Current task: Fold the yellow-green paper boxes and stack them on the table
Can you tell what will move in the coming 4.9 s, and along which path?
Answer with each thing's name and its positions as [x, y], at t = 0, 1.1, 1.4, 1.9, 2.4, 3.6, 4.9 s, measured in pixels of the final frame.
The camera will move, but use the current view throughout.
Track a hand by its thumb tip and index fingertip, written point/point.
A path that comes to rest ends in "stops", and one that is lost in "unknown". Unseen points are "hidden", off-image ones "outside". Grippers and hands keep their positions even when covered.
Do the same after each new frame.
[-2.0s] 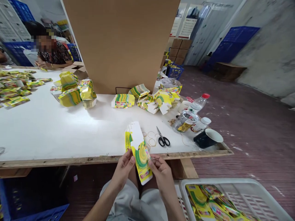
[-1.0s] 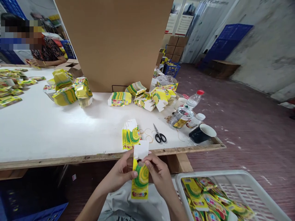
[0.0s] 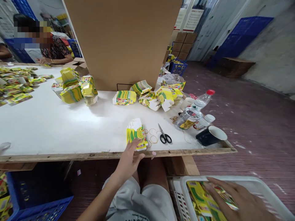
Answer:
yellow-green paper box: [138, 135] [144, 159] [146, 169] [148, 175] [147, 177] hidden hidden
yellow-green paper box: hidden hidden [136, 136] [136, 136] [136, 136] [138, 141] [143, 176]
left hand: [144, 156]/[144, 142] [143, 154]/[142, 147] [144, 166]/[143, 151] [147, 173]/[148, 157] [147, 172]/[147, 156] [130, 144]/[132, 136] [143, 176]/[143, 150]

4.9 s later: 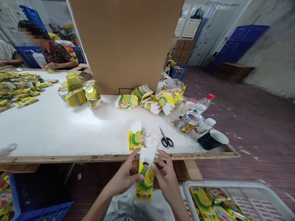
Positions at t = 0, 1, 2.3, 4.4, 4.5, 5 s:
yellow-green paper box: [146, 177] [219, 196] hidden hidden hidden hidden
yellow-green paper box: [136, 139] [136, 137] [142, 158] [229, 197] hidden hidden
left hand: [146, 177]/[145, 153] [141, 155]/[142, 144] [141, 154]/[144, 147] [138, 152]/[139, 142] [137, 153]/[139, 143] [135, 151]/[134, 140]
right hand: [153, 163]/[150, 155] [193, 181]/[195, 179] [145, 160]/[145, 156] [209, 181]/[212, 175] [178, 164]/[176, 160] [141, 141]/[141, 139]

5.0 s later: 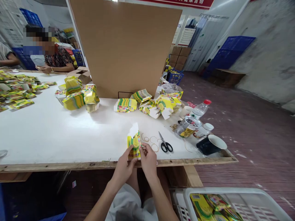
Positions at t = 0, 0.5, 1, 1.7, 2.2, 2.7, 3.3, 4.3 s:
yellow-green paper box: [135, 142] [141, 162] [147, 176] [146, 179] [154, 185] hidden hidden hidden
yellow-green paper box: hidden hidden [135, 145] [135, 145] [135, 145] [134, 144] [134, 142] [129, 141]
left hand: [135, 157]/[134, 145] [139, 159]/[142, 154] [146, 172]/[146, 160] [146, 175]/[149, 160] [154, 181]/[154, 165] [138, 157]/[138, 145] [135, 154]/[136, 145] [122, 139]/[120, 137]
right hand: [141, 147]/[140, 144] [144, 164]/[144, 163] [151, 168]/[150, 156] [149, 170]/[149, 159] [156, 168]/[155, 166] unknown

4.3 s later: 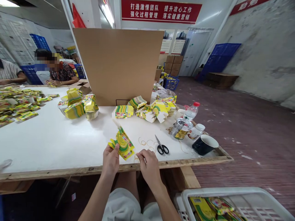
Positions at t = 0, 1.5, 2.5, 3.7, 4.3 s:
yellow-green paper box: [124, 144] [132, 146] [137, 165] [138, 181] [138, 174]
stack of flat yellow-green box blanks: [123, 145] [131, 146] [129, 144] stops
left hand: [118, 142]/[116, 140] [131, 151]/[128, 141] [136, 160]/[138, 154] [138, 180]/[136, 165] [137, 171]/[139, 157]
right hand: [139, 153]/[140, 161] [135, 151]/[137, 151] [139, 163]/[140, 166] [144, 166]/[145, 171] [143, 168]/[143, 159]

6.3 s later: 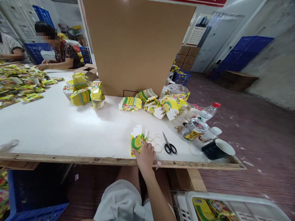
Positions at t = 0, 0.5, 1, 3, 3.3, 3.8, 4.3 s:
yellow-green paper box: [137, 143] [138, 144] [140, 163] hidden hidden hidden hidden
yellow-green paper box: hidden hidden hidden [136, 141] [130, 141] [149, 184] [151, 173]
left hand: outside/[134, 185] [126, 144]/[125, 138] [138, 155]/[143, 154] [134, 145]/[130, 136] [129, 143]/[129, 139] [152, 175]/[159, 176] [150, 167]/[150, 160]
right hand: [136, 148]/[142, 143] [144, 146]/[144, 147] [144, 164]/[142, 163] [199, 189]/[202, 183] [162, 164]/[160, 160] [155, 170]/[156, 164] [157, 168]/[156, 167]

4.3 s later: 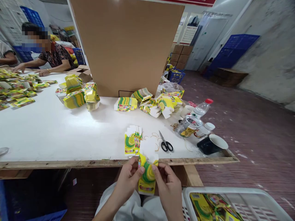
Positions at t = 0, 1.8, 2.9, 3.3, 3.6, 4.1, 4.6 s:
yellow-green paper box: [130, 142] [128, 140] [150, 176] [150, 190] [147, 181] [149, 183] [151, 184]
left hand: [146, 167]/[146, 160] [126, 144]/[125, 137] [148, 173]/[143, 152] [149, 188]/[147, 158] [148, 178]/[150, 165] [151, 179]/[149, 162] [154, 180]/[151, 164]
right hand: [153, 167]/[152, 166] [189, 182]/[188, 179] [156, 171]/[160, 158] [159, 172]/[155, 170] [154, 172]/[150, 164] [151, 174]/[153, 162] [156, 171]/[153, 161]

